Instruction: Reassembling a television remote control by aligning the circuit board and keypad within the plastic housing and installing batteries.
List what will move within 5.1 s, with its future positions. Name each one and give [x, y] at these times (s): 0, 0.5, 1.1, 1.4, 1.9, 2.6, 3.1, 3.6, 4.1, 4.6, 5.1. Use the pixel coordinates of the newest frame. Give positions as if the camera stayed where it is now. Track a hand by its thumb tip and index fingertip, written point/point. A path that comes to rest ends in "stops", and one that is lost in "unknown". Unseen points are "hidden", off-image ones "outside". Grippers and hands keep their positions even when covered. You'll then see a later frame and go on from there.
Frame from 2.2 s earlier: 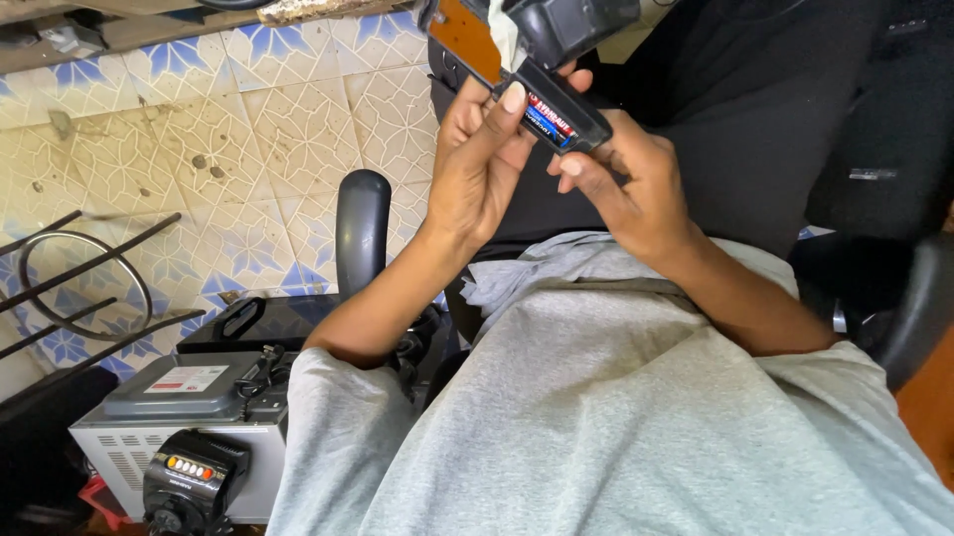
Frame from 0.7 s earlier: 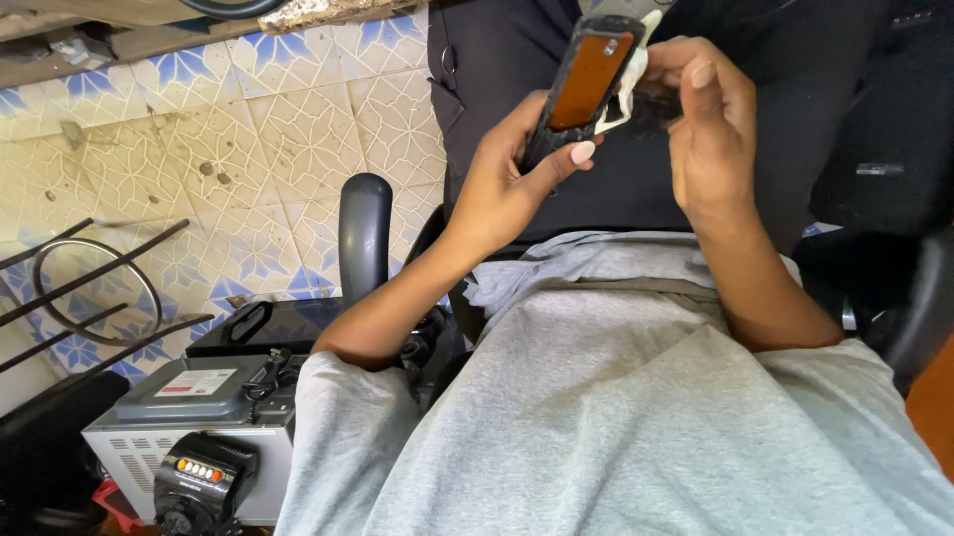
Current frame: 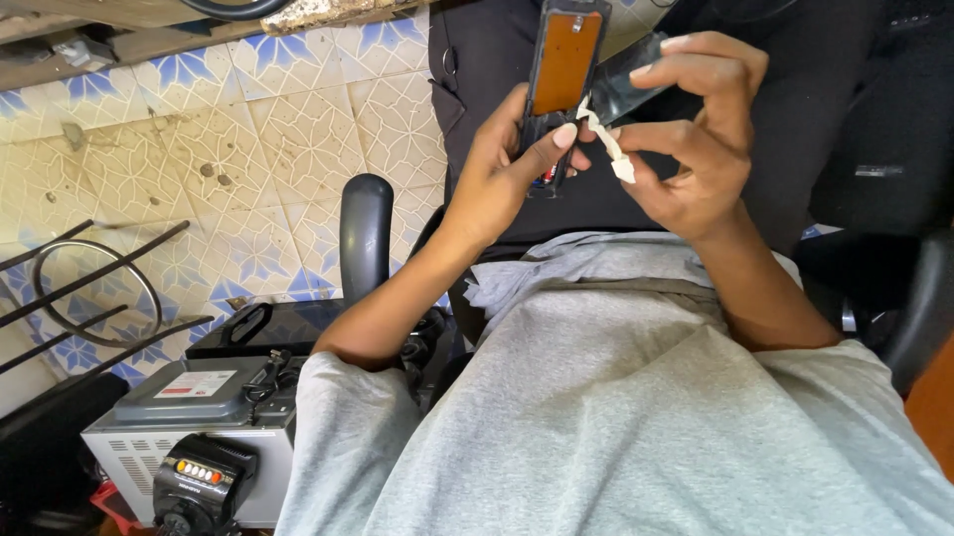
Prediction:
black remote control body with orange circuit board: [560, 98] [533, 103] [520, 100] [514, 102] [534, 92] [541, 93] [517, 82] [514, 95] [517, 95] [527, 101] [567, 122]
black plastic remote back cover: [634, 77] [615, 127] [611, 99] [657, 57] [645, 187] [677, 164] [683, 147] [674, 120] [672, 110] [731, 32] [642, 101]
strip of white tape: [608, 143] [573, 172] [587, 153] [608, 102] [617, 105] [604, 107] [606, 81] [607, 68] [617, 62] [619, 64] [642, 136]
left hand: [572, 129]/[577, 106] [564, 125]/[568, 89] [560, 123]/[560, 85] [560, 119]/[552, 81] [563, 120]/[545, 84] [556, 122]/[543, 78] [551, 109]/[534, 71] [551, 114]/[545, 91] [556, 119]/[550, 99] [564, 121]/[561, 89] [595, 161]/[598, 129]
right hand: [618, 144]/[614, 137] [578, 152]/[574, 160] [597, 114]/[599, 89] [683, 85]/[666, 66] [633, 142]/[586, 105] [650, 96]/[629, 109] [668, 69]/[665, 89] [667, 44]/[667, 51] [673, 38]/[686, 29] [744, 51]/[767, 5] [672, 107]/[663, 66]

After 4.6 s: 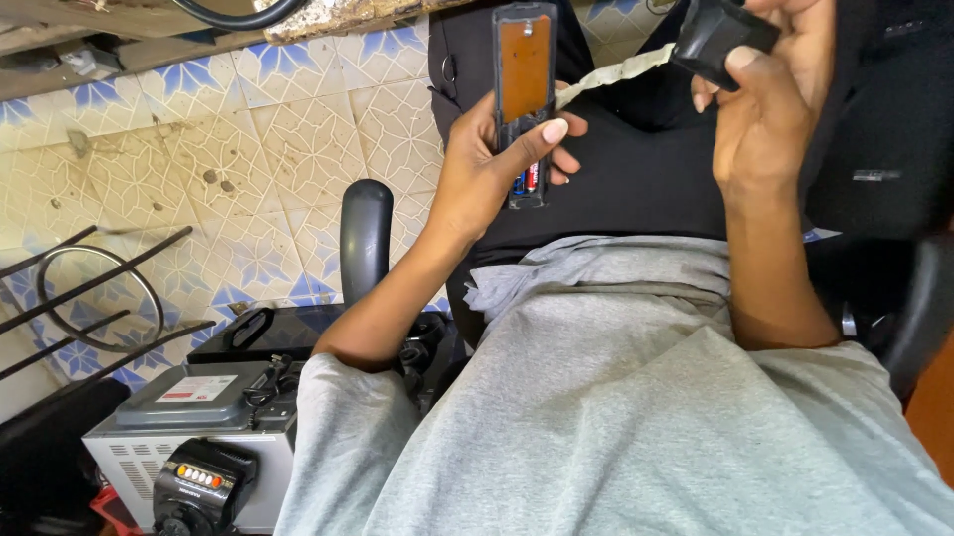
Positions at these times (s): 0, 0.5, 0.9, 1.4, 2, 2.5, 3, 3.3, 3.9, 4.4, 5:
black remote control body with orange circuit board: [525, 107] [564, 128] [568, 136] [565, 148] [566, 145] [583, 129] [580, 126] [577, 125] [582, 152] [585, 159] [598, 166]
black plastic remote back cover: [723, 40] [636, 107] [602, 127] [593, 115] [594, 110] [612, 107] [604, 104] [599, 105] [616, 135] [619, 140] [620, 171]
strip of white tape: [614, 71] [637, 141] [647, 162] [637, 162] [610, 152] hidden hidden hidden hidden hidden hidden
left hand: [560, 127]/[558, 96] [592, 166]/[595, 135] [597, 178]/[596, 157] [603, 183]/[603, 154] [600, 176]/[596, 154] [585, 163]/[583, 93] [590, 163]/[583, 92] [590, 166]/[585, 108] [598, 193]/[603, 147] [594, 207]/[601, 166] [554, 204]/[608, 157]
right hand: [737, 59]/[758, 14] [665, 113]/[657, 73] [624, 117]/[641, 75] [617, 95]/[616, 54] [595, 110]/[612, 48] [591, 126]/[639, 56] [587, 123]/[638, 48] [583, 129]/[627, 63] [609, 183]/[658, 98] [630, 180]/[663, 115] [655, 181]/[665, 150]

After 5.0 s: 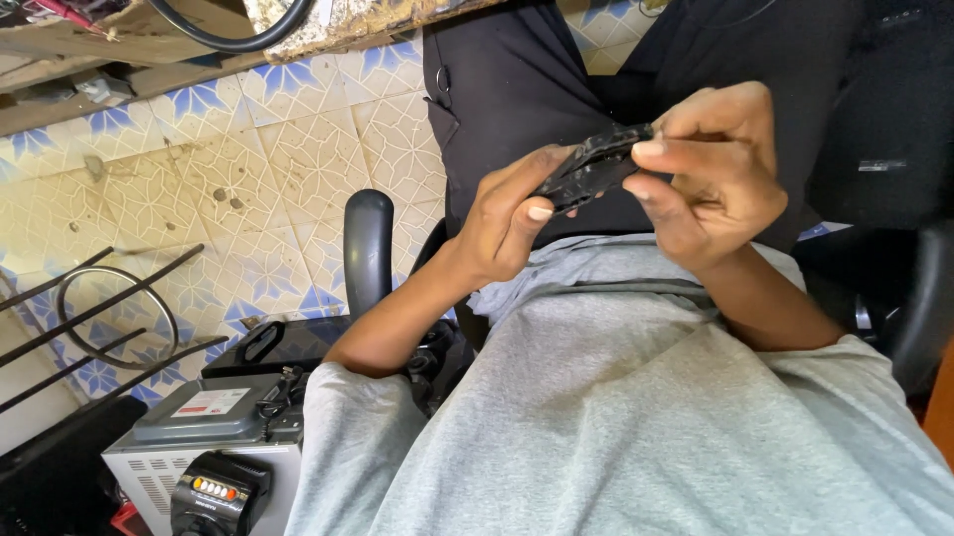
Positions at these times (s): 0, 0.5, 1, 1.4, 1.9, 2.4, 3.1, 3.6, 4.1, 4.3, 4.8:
black remote control body with orange circuit board: [581, 167] [566, 172] [567, 188] [561, 113] [536, 125] [533, 127] [540, 134] [546, 138] [537, 126] [539, 122] [539, 135]
black plastic remote back cover: [604, 171] [601, 130] [621, 167] [629, 110] [596, 135] [595, 140] [600, 152] [603, 160] [600, 149] [592, 146] [571, 159]
strip of white tape: hidden [615, 171] [592, 180] [575, 186] [543, 196] [538, 196] [541, 202] [545, 211] [544, 204] [543, 209] [533, 221]
blue battery: hidden [532, 206] [521, 208] [519, 103] [490, 107] [487, 106] [496, 117] [502, 124] [492, 106] [494, 96] [507, 99]
left hand: [539, 206]/[593, 158] [548, 149]/[581, 177] [554, 144]/[580, 193] [450, 100]/[548, 119] [524, 135]/[533, 127] [521, 132]/[527, 144] [533, 146]/[533, 127] [539, 156]/[535, 132] [530, 138]/[539, 127] [522, 126]/[534, 141] [521, 112]/[573, 100]
right hand: [638, 179]/[646, 148] [630, 148]/[648, 92] [584, 223]/[572, 136] [592, 153]/[615, 61] [558, 173]/[591, 89] [556, 179]/[591, 98] [550, 183]/[588, 108] [560, 200]/[591, 117] [581, 183]/[594, 128] [566, 175]/[573, 130] [579, 200]/[570, 142]

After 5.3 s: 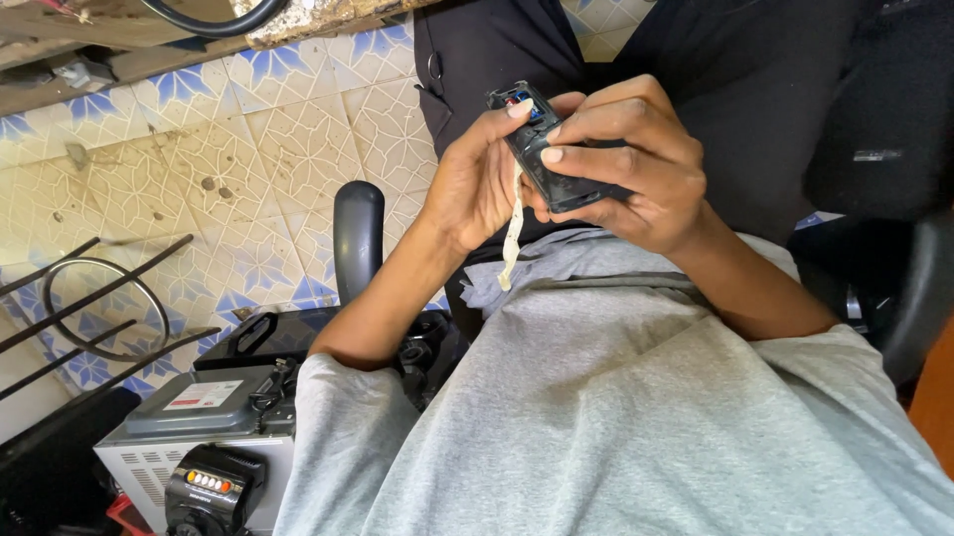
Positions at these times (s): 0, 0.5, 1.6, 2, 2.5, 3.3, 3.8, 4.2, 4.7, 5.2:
black remote control body with orange circuit board: [537, 141] [551, 145] [525, 130] [525, 124] [504, 85] [535, 98] [552, 98] [568, 107] [562, 127] [543, 150]
black plastic remote back cover: [563, 174] [575, 174] [551, 160] [557, 154] [566, 57] [632, 9] outside hidden hidden hidden
strip of white tape: [513, 231] [502, 231] [505, 218] [511, 211] [512, 179] [523, 189] [543, 192] [554, 196] [525, 207] hidden
blue battery: [525, 103] [547, 116] [517, 101] [506, 91] [454, 60] [497, 75] [507, 80] [521, 92] [534, 102] [545, 121]
left hand: [524, 113]/[581, 106] [536, 116]/[563, 149] [510, 99]/[559, 104] [503, 93]/[552, 84] [481, 77]/[526, 124] [527, 100]/[554, 113] [536, 110]/[564, 118] [557, 138]/[575, 124] [553, 146]/[578, 74] [545, 148]/[554, 99]
right hand: [558, 215]/[548, 159] [551, 212]/[545, 149] [547, 203]/[548, 147] [561, 209]/[552, 140] [630, 74]/[618, 59] outside/[635, 23] outside outside [630, 49]/[618, 48] [557, 104]/[548, 84]

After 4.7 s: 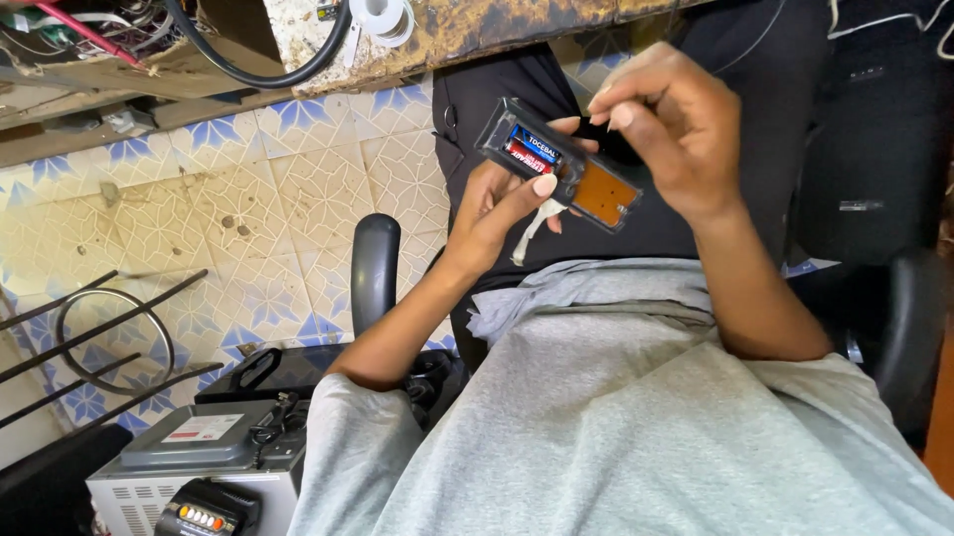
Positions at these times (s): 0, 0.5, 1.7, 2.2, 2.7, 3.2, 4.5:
black remote control body with orange circuit board: [560, 165] [545, 185] [553, 203] [555, 202] [561, 205] [564, 208] [516, 255]
strip of white tape: [529, 232] hidden [520, 245] [520, 245] [526, 242] hidden [501, 201]
blue battery: [537, 144] [546, 159] [602, 160] [584, 173] [576, 181] [573, 183] [624, 187]
left hand: [553, 179]/[574, 124] [546, 183]/[554, 144] [550, 190]/[581, 128] [553, 188]/[585, 135] [561, 193]/[586, 166] [561, 196]/[586, 169] [539, 275]/[542, 198]
right hand: [615, 104]/[605, 103] [556, 145]/[549, 130] [606, 135]/[640, 117] [581, 149]/[613, 133] [562, 160]/[599, 145] [550, 155]/[576, 146] [642, 161]/[668, 142]

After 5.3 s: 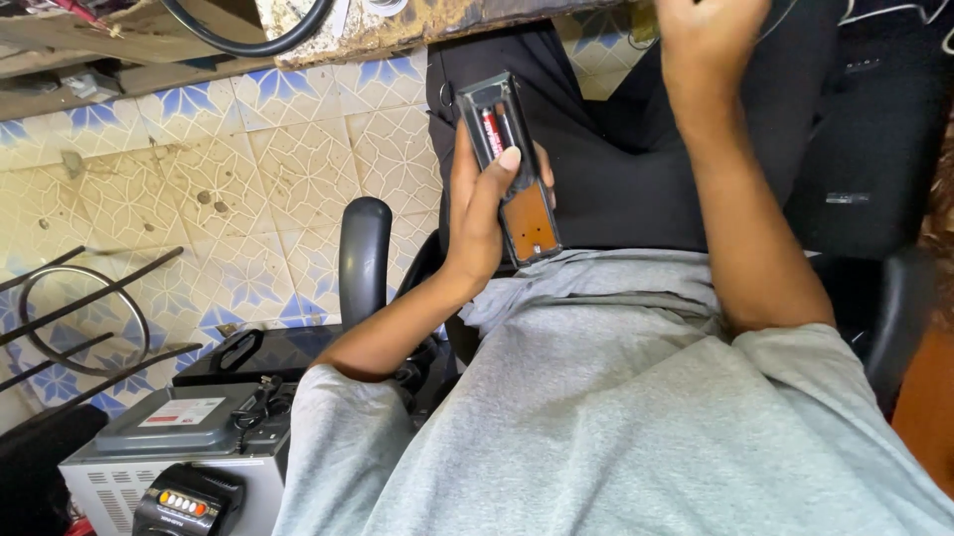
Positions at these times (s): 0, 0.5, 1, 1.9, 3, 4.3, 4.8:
black remote control body with orange circuit board: [510, 170] [508, 164] [512, 160] [493, 168] [524, 185] [525, 182] [531, 182]
left hand: [510, 156]/[512, 106] [517, 157]/[516, 114] [522, 144]/[516, 112] [519, 174]/[515, 131] [545, 214]/[521, 138] [544, 211]/[524, 140] [548, 213]/[531, 139]

